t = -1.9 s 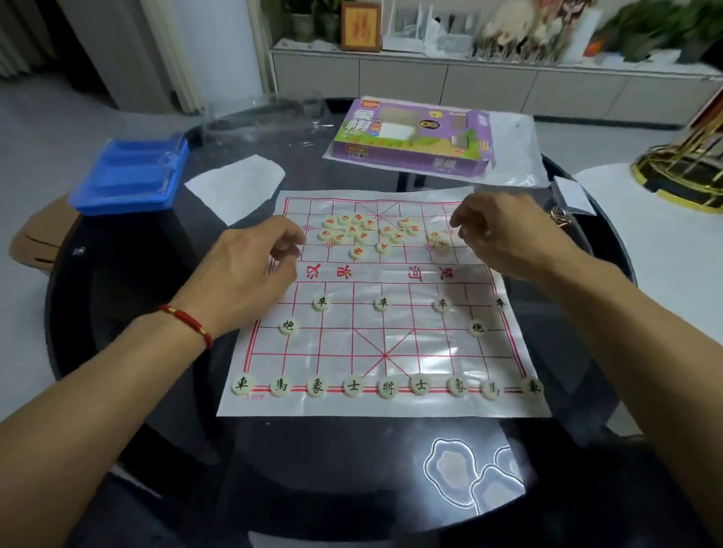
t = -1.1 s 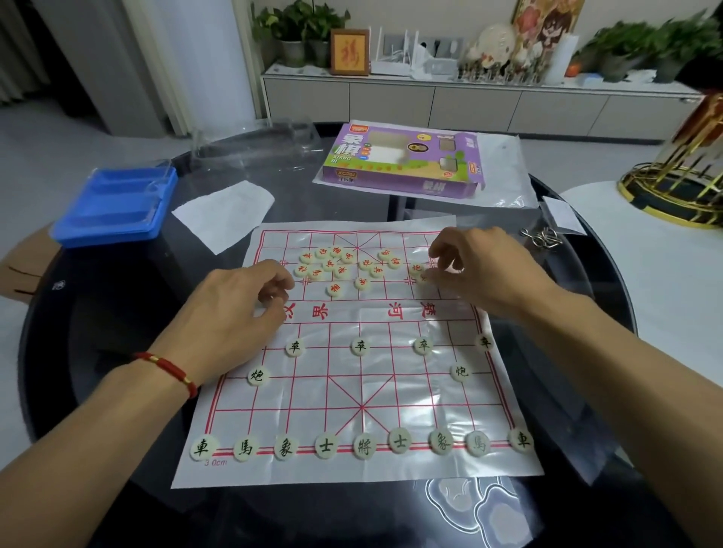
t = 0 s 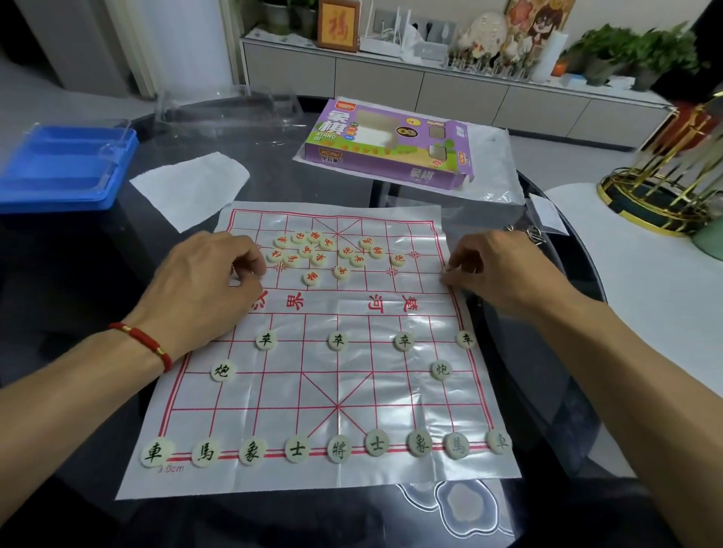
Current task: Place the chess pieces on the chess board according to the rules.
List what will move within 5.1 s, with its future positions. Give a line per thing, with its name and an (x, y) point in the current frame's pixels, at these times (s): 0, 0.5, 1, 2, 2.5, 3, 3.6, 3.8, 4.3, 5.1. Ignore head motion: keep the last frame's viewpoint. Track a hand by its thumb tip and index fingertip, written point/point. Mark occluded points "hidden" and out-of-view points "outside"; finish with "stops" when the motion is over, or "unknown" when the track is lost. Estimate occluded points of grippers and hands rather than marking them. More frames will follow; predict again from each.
round red soldier piece: (341, 271) (341, 271) (341, 271) (365, 284) (392, 279) (394, 278) hidden hidden hidden hidden
round red elephant piece: (358, 260) (358, 260) (358, 260) (358, 260) (358, 260) (358, 260) (354, 266) (343, 273) (338, 267) (338, 269)
right hand: (441, 276)/(452, 262) (448, 274)/(447, 263) (448, 276)/(446, 261) (383, 279)/(368, 271) (400, 278)/(395, 265) (397, 275)/(393, 261) (370, 271)/(352, 256) (353, 276)/(342, 266) (344, 270)/(332, 255) (342, 261)/(347, 254)

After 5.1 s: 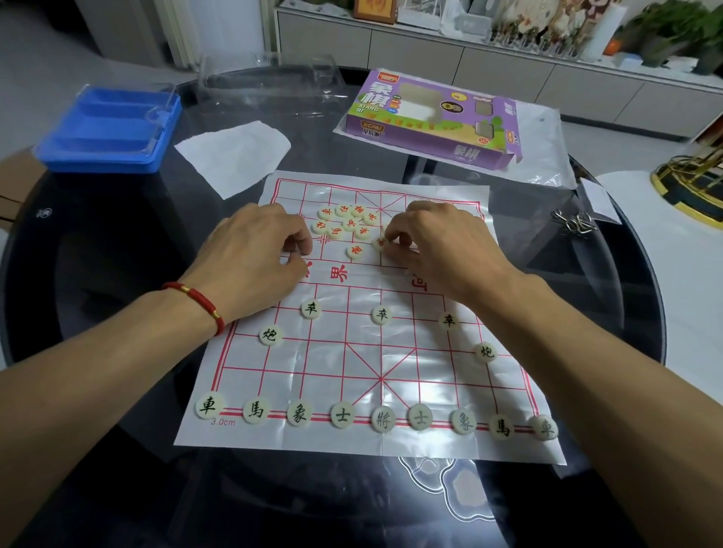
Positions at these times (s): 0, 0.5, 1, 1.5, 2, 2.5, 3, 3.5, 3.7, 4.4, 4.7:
round red elephant piece: (382, 243) (394, 233) (407, 222) (435, 203) (432, 198) stops
round red soldier piece: (355, 251) (358, 256) (380, 242) stops
round red cannon piece: hidden hidden hidden (442, 238) (442, 238) (442, 238) (442, 238) (442, 236) (455, 231) stops
right hand: (385, 236)/(389, 229) (356, 253)/(353, 241) (408, 222)/(399, 199) (444, 207)/(431, 182) (435, 200)/(429, 186) (434, 197)/(432, 186) (444, 190)/(443, 182) (445, 231)/(440, 224) (459, 223)/(455, 214) (470, 222)/(453, 209) (462, 233)/(454, 218)

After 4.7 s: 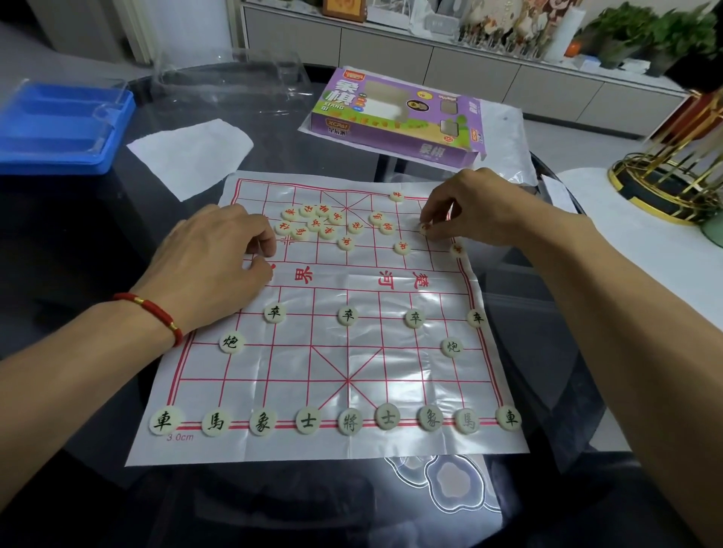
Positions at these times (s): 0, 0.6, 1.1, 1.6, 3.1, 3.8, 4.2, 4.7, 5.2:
round red general piece: (376, 218) (376, 218) (376, 218) (376, 218) (343, 189) stops
round red horse piece: (386, 228) (386, 228) (386, 228) (386, 228) (386, 228) (375, 217) (433, 191) (420, 196) (418, 196)
left hand: (272, 257)/(275, 245) (271, 257)/(275, 246) (271, 256)/(275, 245) (273, 256)/(276, 247) (270, 252)/(273, 244) (233, 225)/(235, 214) (221, 223)/(229, 213) stops
right hand: (428, 231)/(421, 216) (431, 232)/(421, 218) (431, 233)/(420, 217) (403, 216)/(398, 202) (350, 187)/(335, 175) (373, 218)/(364, 203) (439, 190)/(429, 178) (429, 195)/(422, 175) (427, 200)/(416, 185)

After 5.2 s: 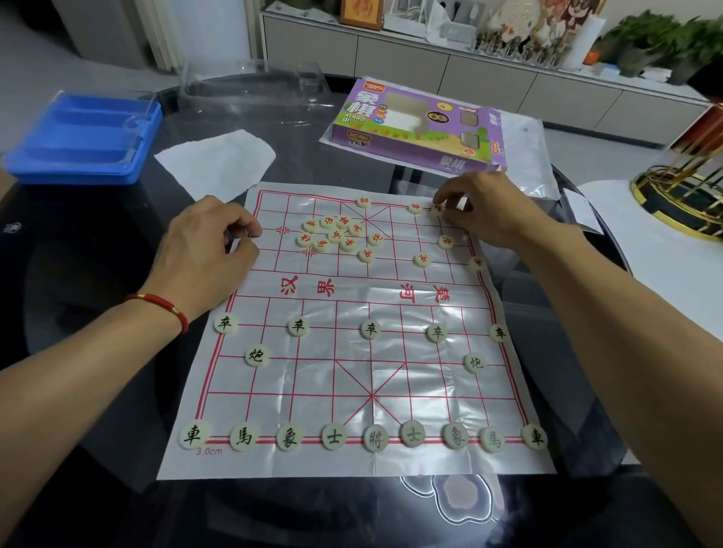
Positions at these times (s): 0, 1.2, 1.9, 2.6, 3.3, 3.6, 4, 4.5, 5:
round red cannon piece: (375, 238) (372, 223) (283, 226) stops
round red advisor piece: (304, 240) (304, 240) (304, 240) (304, 240) (349, 191) (338, 203) stops
right hand: (447, 213)/(436, 197) (378, 222)/(368, 209) (299, 217)/(270, 210) (300, 217)/(297, 211) (354, 190)/(344, 180) (345, 200)/(334, 189) (341, 200)/(334, 188) (358, 212)/(355, 206) (321, 212)/(314, 198)

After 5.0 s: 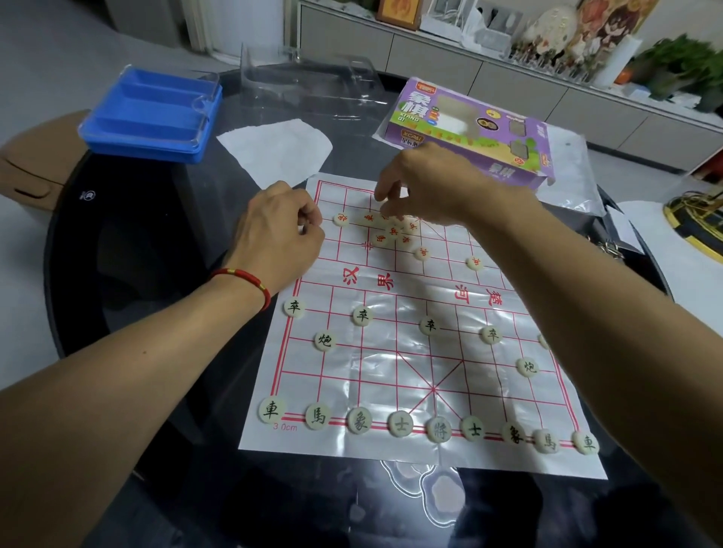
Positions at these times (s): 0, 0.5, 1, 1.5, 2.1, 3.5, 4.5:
round red advisor piece: (385, 214) (415, 186) (444, 205) (440, 204) hidden hidden hidden
round red-lettered chess piece: (410, 227) (410, 227) (410, 227) (410, 227) (410, 227) (429, 225) hidden
left hand: (313, 219)/(316, 218) (313, 219)/(317, 219) (315, 216)/(314, 215) (315, 215)/(314, 215) (316, 216)/(313, 215) (316, 216)/(313, 215) (356, 240)/(370, 227)
right hand: (380, 208)/(373, 193) (423, 191)/(413, 175) (456, 197)/(437, 172) (444, 207)/(432, 188) (422, 199)/(419, 183) (436, 227)/(424, 212) (406, 236)/(385, 219)

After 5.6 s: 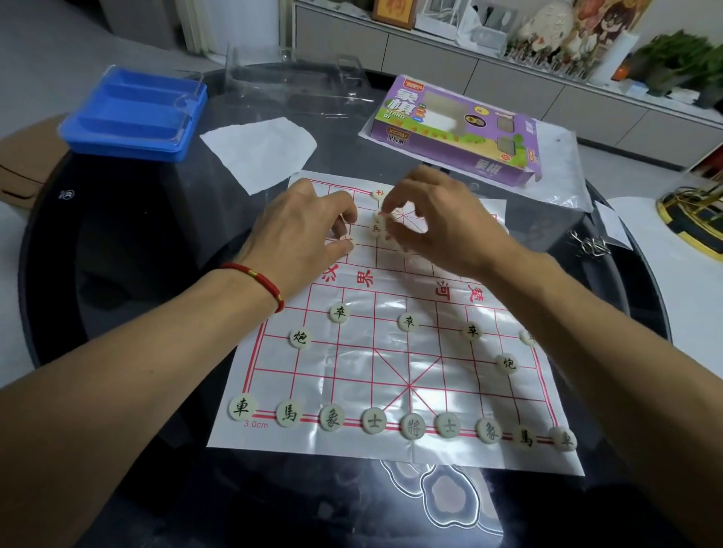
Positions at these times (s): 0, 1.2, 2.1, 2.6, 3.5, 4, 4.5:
round red chariot piece: (350, 215) (350, 215) (350, 215) (350, 215) (306, 173) (303, 179) (303, 180)
left hand: (356, 237)/(355, 208) (360, 239)/(359, 207) (276, 192)/(289, 191) (287, 197)/(291, 187) stops
right hand: (390, 219)/(386, 207) (475, 187)/(474, 183) (347, 162)/(345, 167) (339, 182)/(336, 172) (312, 174)/(301, 161) (310, 177)/(302, 168) (354, 199)/(349, 188)

